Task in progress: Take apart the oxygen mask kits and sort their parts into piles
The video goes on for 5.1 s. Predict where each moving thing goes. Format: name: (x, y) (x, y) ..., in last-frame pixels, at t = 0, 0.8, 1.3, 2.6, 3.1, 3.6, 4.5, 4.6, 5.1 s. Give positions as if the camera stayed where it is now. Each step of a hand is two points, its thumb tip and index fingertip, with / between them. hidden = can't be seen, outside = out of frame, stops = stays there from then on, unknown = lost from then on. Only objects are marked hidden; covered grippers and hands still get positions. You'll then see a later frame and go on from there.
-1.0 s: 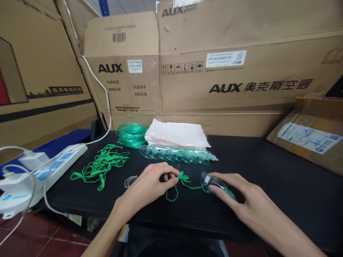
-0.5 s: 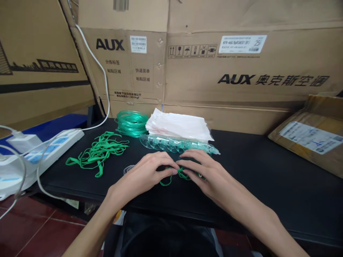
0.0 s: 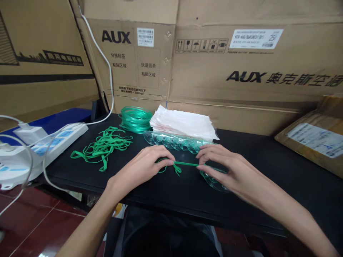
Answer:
clear oxygen mask: (215, 181) (215, 181) (215, 181) (223, 157) (214, 158) (211, 159) (207, 165) (206, 161) (202, 163)
green elastic strap: (181, 165) (191, 160) (194, 196) (198, 206) (198, 209) (197, 211) (195, 212) (195, 212) (203, 214)
left hand: (174, 161)/(175, 164) (166, 157)/(166, 160) (186, 156)/(188, 147) (196, 163)/(198, 162) (199, 166)/(201, 166) (200, 168)/(201, 167) (203, 166)/(206, 170) (203, 165)/(205, 171) (201, 161)/(203, 181)
right hand: (199, 165)/(200, 170) (231, 161)/(228, 162) (220, 158)/(219, 154) (217, 157)/(215, 148) (211, 157)/(211, 148) (209, 158)/(207, 150) (206, 166)/(202, 161) (206, 166)/(203, 165) (209, 162)/(207, 167)

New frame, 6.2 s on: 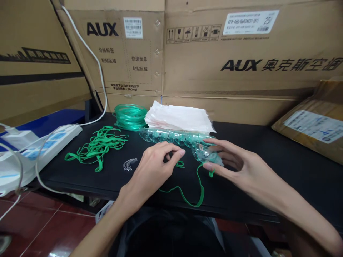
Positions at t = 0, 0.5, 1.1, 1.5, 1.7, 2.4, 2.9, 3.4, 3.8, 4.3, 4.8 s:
clear oxygen mask: (207, 154) (200, 161) (197, 165) (197, 165) (199, 164) (204, 150) (202, 152) (200, 153) (193, 157) (195, 165) (195, 168)
green elastic strap: (190, 196) (194, 194) (191, 185) (191, 189) (190, 187) (184, 188) (184, 190) (181, 189) (176, 180) (176, 185) (178, 184)
left hand: (185, 153)/(184, 157) (187, 161)/(186, 163) (185, 159)/(186, 161) (200, 168)/(202, 165) (190, 161)/(192, 162) (185, 149)/(186, 155) (184, 150)/(185, 155) (184, 149)/(185, 155) (182, 147)/(184, 151) (189, 151)/(190, 161) (191, 154)/(192, 169)
right hand: (203, 163)/(201, 141) (199, 164)/(195, 149) (202, 166)/(204, 168) (197, 164)/(199, 171) (196, 161)/(197, 153) (207, 149)/(201, 137) (204, 151)/(201, 140) (200, 160)/(199, 144) (198, 160)/(194, 150) (193, 154)/(192, 154) (193, 154)/(191, 161)

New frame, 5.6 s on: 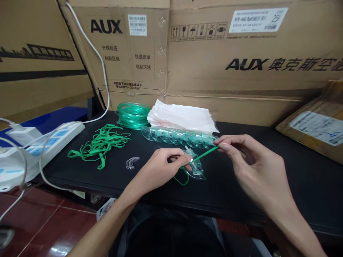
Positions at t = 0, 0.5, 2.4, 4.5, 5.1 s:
clear oxygen mask: (194, 164) (196, 175) hidden hidden hidden
coil of green tubing: hidden hidden (136, 110) (198, 178) (180, 188)
left hand: (192, 155)/(190, 170) (203, 167)/(198, 172) (144, 117)/(143, 114) (201, 171)/(197, 176) (191, 243)/(193, 199)
right hand: (221, 143)/(219, 146) (201, 157)/(197, 159) unknown

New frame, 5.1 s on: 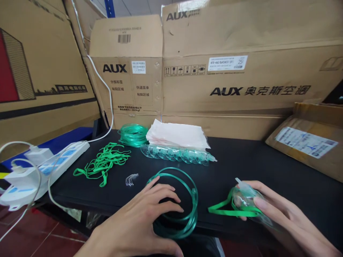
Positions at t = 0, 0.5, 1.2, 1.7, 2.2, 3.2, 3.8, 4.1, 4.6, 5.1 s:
clear oxygen mask: hidden (247, 194) (216, 198) (204, 218) (236, 179) (205, 192) (206, 188) (204, 188) (201, 185) (198, 184)
green elastic strap: hidden (225, 198) (207, 211) (197, 243) (218, 193) (191, 209) (193, 207) (193, 206) (189, 203) (184, 199)
coil of green tubing: (174, 203) (181, 187) (179, 187) (180, 186) (179, 187) (179, 185) (181, 186) stops
left hand: outside/(186, 214) (166, 207)/(183, 208) (177, 207)/(182, 210) (183, 197)/(187, 202) (187, 219)/(188, 207) (183, 188)/(185, 185) (184, 181)/(184, 179) (183, 178)/(185, 179) (177, 175)/(180, 184) (177, 173)/(177, 186)

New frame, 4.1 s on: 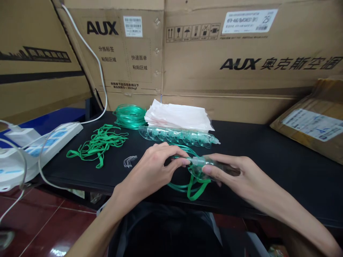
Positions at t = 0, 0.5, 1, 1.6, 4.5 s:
clear oxygen mask: (209, 169) (206, 167) (202, 165) (209, 164) hidden
green elastic strap: (196, 187) (192, 184) (186, 180) (190, 177) hidden
coil of green tubing: (184, 168) (185, 168) (184, 168) (186, 170) (208, 171)
left hand: (186, 160)/(188, 161) (179, 156)/(183, 165) (179, 154)/(179, 168) (187, 156)/(190, 155) (183, 163)/(187, 169)
right hand: (199, 170)/(199, 171) (192, 167)/(191, 159) (188, 166)/(189, 158) (195, 163)/(196, 158) unknown

